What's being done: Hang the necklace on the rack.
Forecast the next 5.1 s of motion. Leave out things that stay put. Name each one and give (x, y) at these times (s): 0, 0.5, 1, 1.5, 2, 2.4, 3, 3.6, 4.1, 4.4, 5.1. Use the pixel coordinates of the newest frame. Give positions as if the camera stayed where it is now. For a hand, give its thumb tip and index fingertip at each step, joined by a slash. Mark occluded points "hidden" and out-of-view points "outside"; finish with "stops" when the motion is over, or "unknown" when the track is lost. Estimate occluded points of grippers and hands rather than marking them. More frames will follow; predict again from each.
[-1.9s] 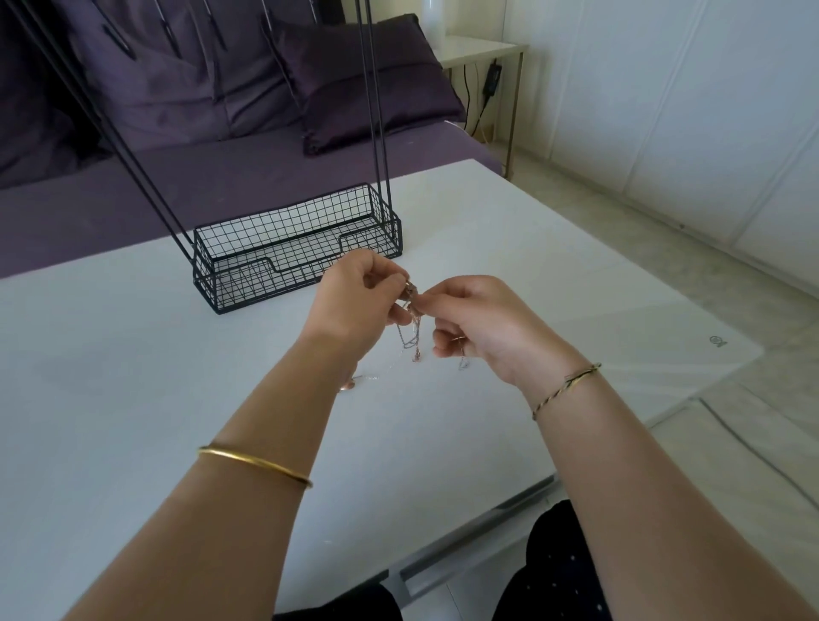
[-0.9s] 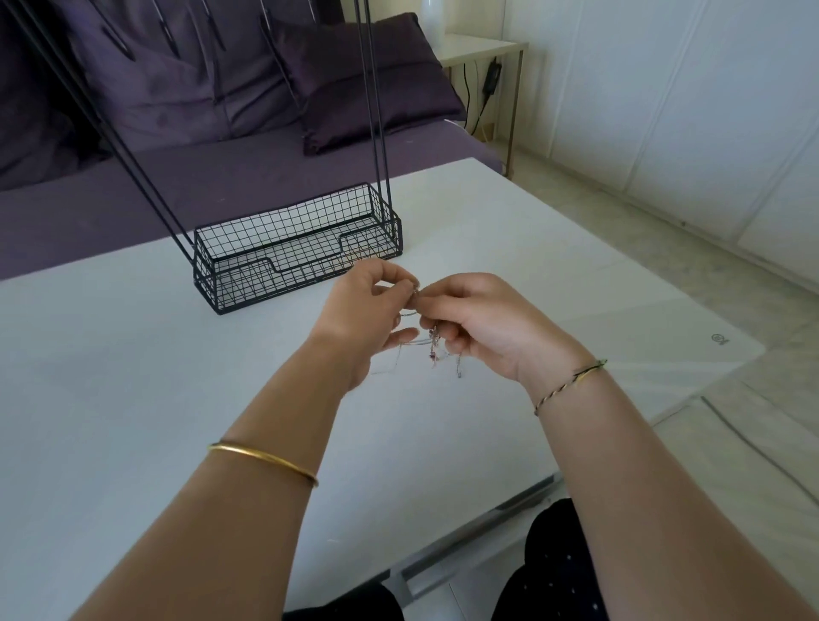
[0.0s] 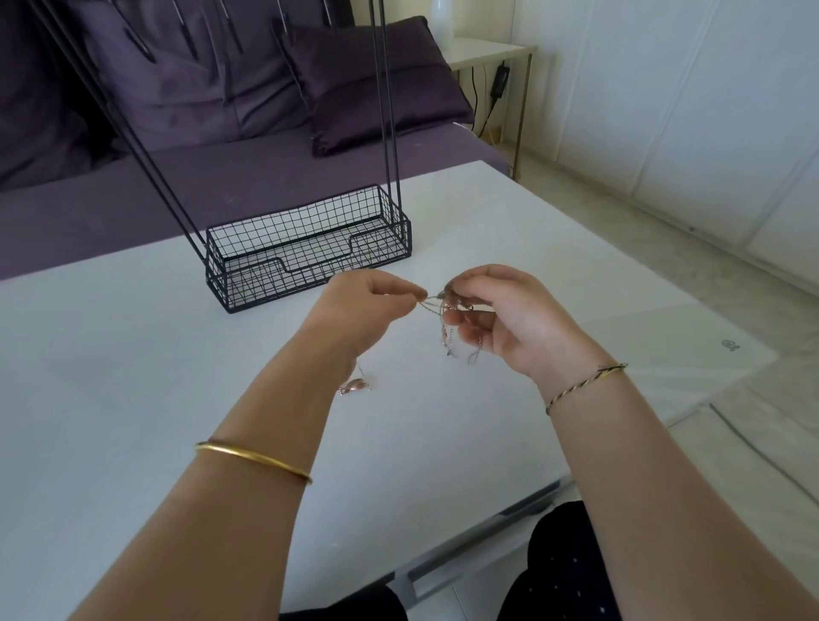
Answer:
thin chain necklace with oval pendant: (354, 384) (358, 384) (358, 385) (377, 375) (371, 380) (358, 384) (373, 385) (372, 388) (356, 384) stops
tangled rose-gold charm necklace: (452, 314) (436, 307) (443, 306) (430, 318) (441, 306) (477, 311) (462, 310) (469, 317) (464, 341) (461, 338) (449, 330)
left hand: (413, 292)/(426, 291) (391, 296)/(411, 295) (418, 303)/(417, 307) (408, 275)/(420, 280) (379, 289)/(393, 288) (359, 284)/(365, 279) (429, 301)/(424, 302) (440, 298)/(438, 333) (370, 295)/(383, 283) (360, 288)/(370, 308) (353, 247)/(409, 263)
right hand: (452, 289)/(453, 286) (447, 286)/(447, 286) (452, 272)/(457, 268) (424, 294)/(423, 293) (467, 263)/(467, 264) (488, 268)/(490, 265) (474, 251)/(475, 253) (483, 249)/(486, 248) (462, 301)/(456, 281) (462, 291)/(454, 284) (450, 296)/(444, 302)

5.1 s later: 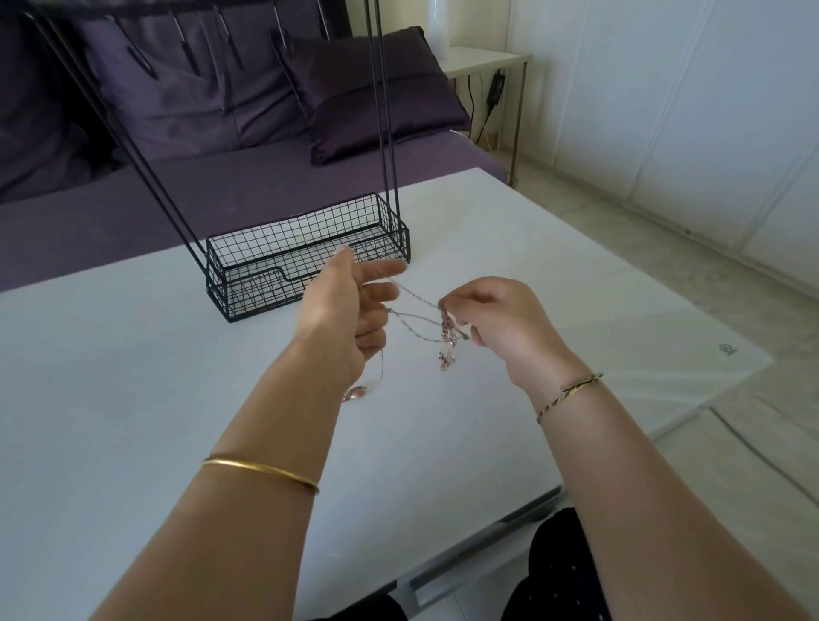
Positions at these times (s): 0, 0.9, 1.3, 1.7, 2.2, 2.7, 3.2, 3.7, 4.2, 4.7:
thin chain necklace with oval pendant: (356, 392) (372, 388) (364, 388) (362, 389) (361, 393) (356, 392) (355, 392) (353, 394) (424, 380) (424, 379)
tangled rose-gold charm necklace: (448, 337) (446, 315) (465, 349) (469, 352) stops
left hand: (352, 256)/(408, 272) (390, 282)/(391, 295) (376, 268)/(387, 270) (401, 273)/(409, 274) (411, 317)/(413, 325) (367, 246)/(388, 252) (352, 226)/(369, 228) (352, 244)/(367, 249) (433, 318)/(432, 305) (424, 313)/(430, 321)
right hand: (449, 303)/(443, 309) (468, 284)/(458, 293) (479, 300)/(475, 315) (415, 333)/(419, 343) (470, 305)/(460, 318) (493, 331)/(495, 344) (504, 323)/(491, 327) (499, 321)/(484, 324) (453, 310)/(442, 318) (447, 306)/(441, 318)

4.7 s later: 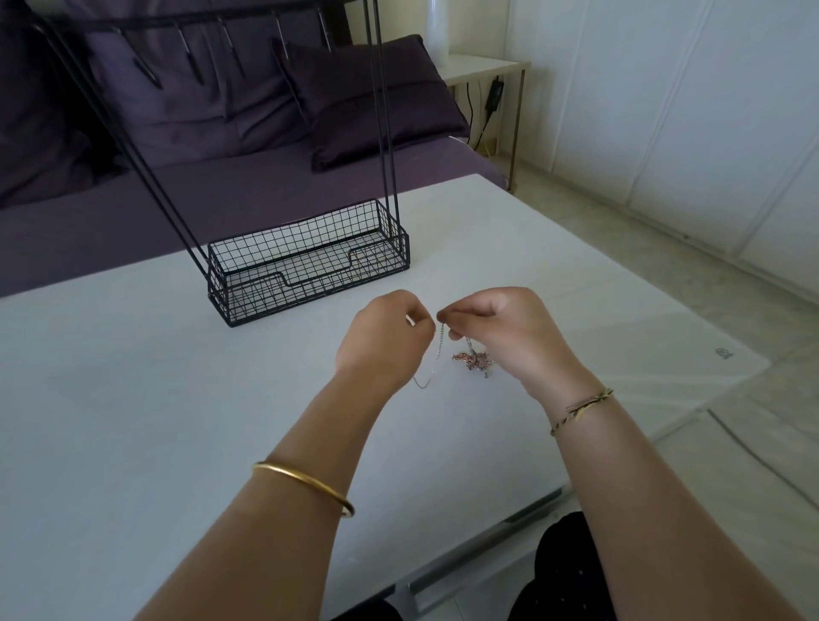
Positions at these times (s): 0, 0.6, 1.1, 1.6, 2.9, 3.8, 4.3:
thin chain necklace with oval pendant: (424, 383) (424, 370) (425, 374) (431, 362) (357, 399) (346, 393) (348, 367)
left hand: (424, 317)/(429, 325) (427, 306)/(430, 314) (428, 307)/(432, 319) (421, 300)/(431, 310) (345, 407)/(345, 395) (330, 387)/(333, 404) (337, 356)/(343, 365)
right hand: (446, 311)/(440, 323) (445, 319)/(450, 338) (440, 322)/(431, 330) (458, 329)/(451, 341) (488, 268)/(473, 265) (351, 392)/(352, 389) (354, 367)/(353, 371)

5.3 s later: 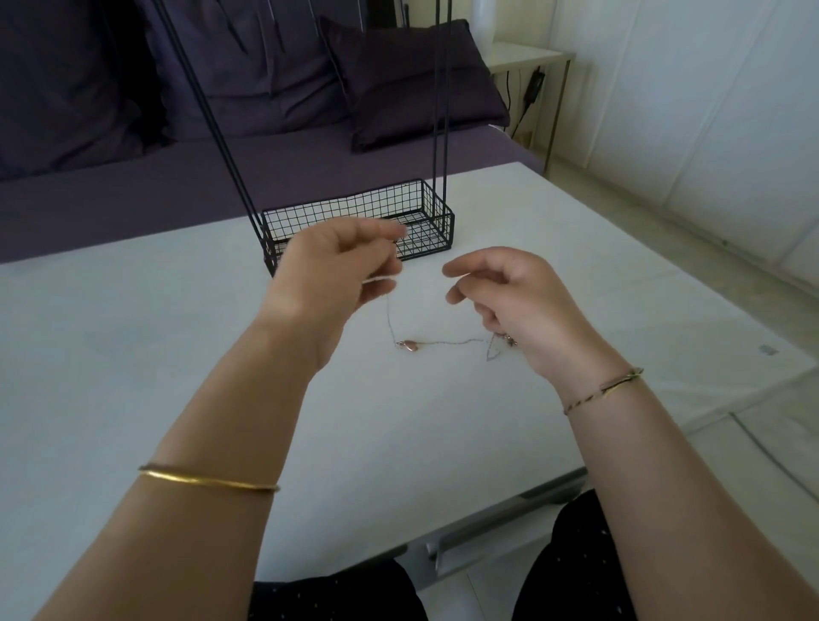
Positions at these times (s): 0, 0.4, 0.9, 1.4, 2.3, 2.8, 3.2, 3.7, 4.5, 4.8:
left hand: (385, 245)/(407, 233) (444, 312)/(457, 296) (434, 288)/(448, 292) (391, 259)/(403, 261) (427, 295)/(448, 286) (453, 287)/(454, 283) (443, 275)/(440, 279) (439, 275)/(441, 276) (434, 270)/(432, 276) (431, 263)/(439, 261)
right hand: (468, 286)/(444, 272) (466, 276)/(460, 262) (467, 283)/(448, 273) (446, 288)/(445, 291) (455, 263)/(446, 263) (452, 265)/(442, 264) (447, 272)/(441, 268) (448, 264)/(444, 267) (445, 262)/(440, 266) (452, 265)/(445, 270)

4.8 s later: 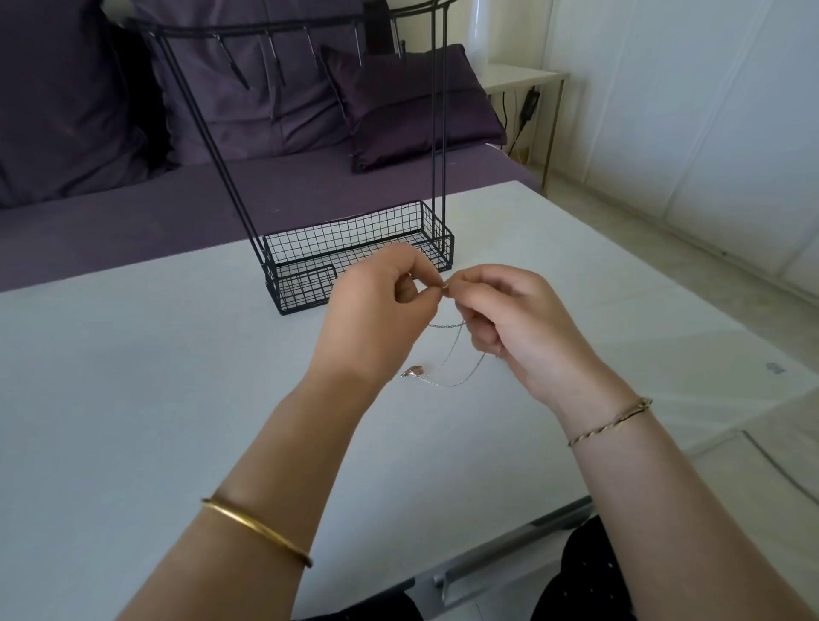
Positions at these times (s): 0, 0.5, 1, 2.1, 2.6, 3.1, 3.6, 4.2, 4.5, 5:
thin chain necklace with oval pendant: (415, 371) (420, 370) (426, 371) (417, 370) (416, 371) (417, 370) (417, 370) (417, 370) (417, 359) (354, 273)
left hand: (432, 289)/(440, 288) (428, 290)/(443, 293) (429, 294)/(447, 296) (396, 305)/(423, 297) (419, 301)/(430, 310) (422, 301)/(422, 320) (414, 303)/(413, 322) (406, 299)/(406, 312) (376, 254)/(388, 267) (310, 91)/(313, 93)
right hand: (453, 291)/(446, 297) (448, 295)/(452, 301) (457, 306)/(456, 317) (455, 310)/(442, 316) (453, 312)/(443, 321) (441, 309)/(432, 317) (437, 314)/(428, 322) (431, 306)/(429, 319) (419, 261)/(412, 259) (390, 138)/(383, 151)

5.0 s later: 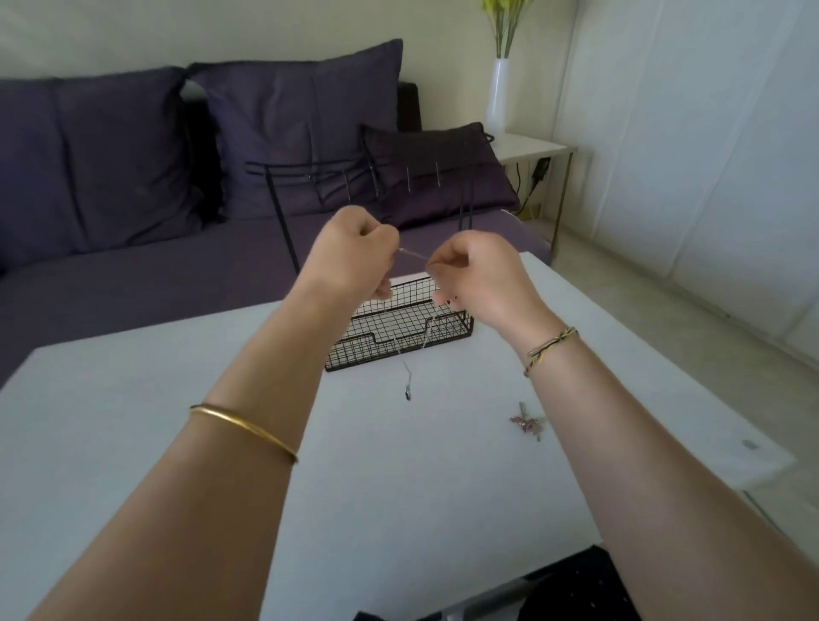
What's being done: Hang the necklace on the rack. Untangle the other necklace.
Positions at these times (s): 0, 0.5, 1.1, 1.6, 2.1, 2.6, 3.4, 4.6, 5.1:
thin chain necklace with oval pendant: (408, 365) (388, 336) (369, 328) (330, 291) (345, 289) (351, 304) (324, 267) stops
tangled rose-gold charm necklace: (529, 423) (529, 423) (529, 423) (529, 423) (529, 423) (529, 423) (529, 423) (508, 408) (485, 406)
left hand: (384, 237)/(387, 241) (343, 226)/(348, 230) (325, 198)/(352, 190) (281, 184)/(290, 191) (298, 180)/(301, 188) (312, 209)/(314, 209) (383, 313)/(388, 307) (497, 384)/(501, 386) (475, 394)/(479, 390)
right hand: (434, 260)/(429, 269) (417, 236)/(412, 245) (366, 236)/(362, 235) (338, 204)/(331, 211) (344, 215)/(332, 215) (347, 240)/(340, 244) (477, 330)/(463, 320) (507, 405)/(502, 397) (505, 378)/(506, 380)

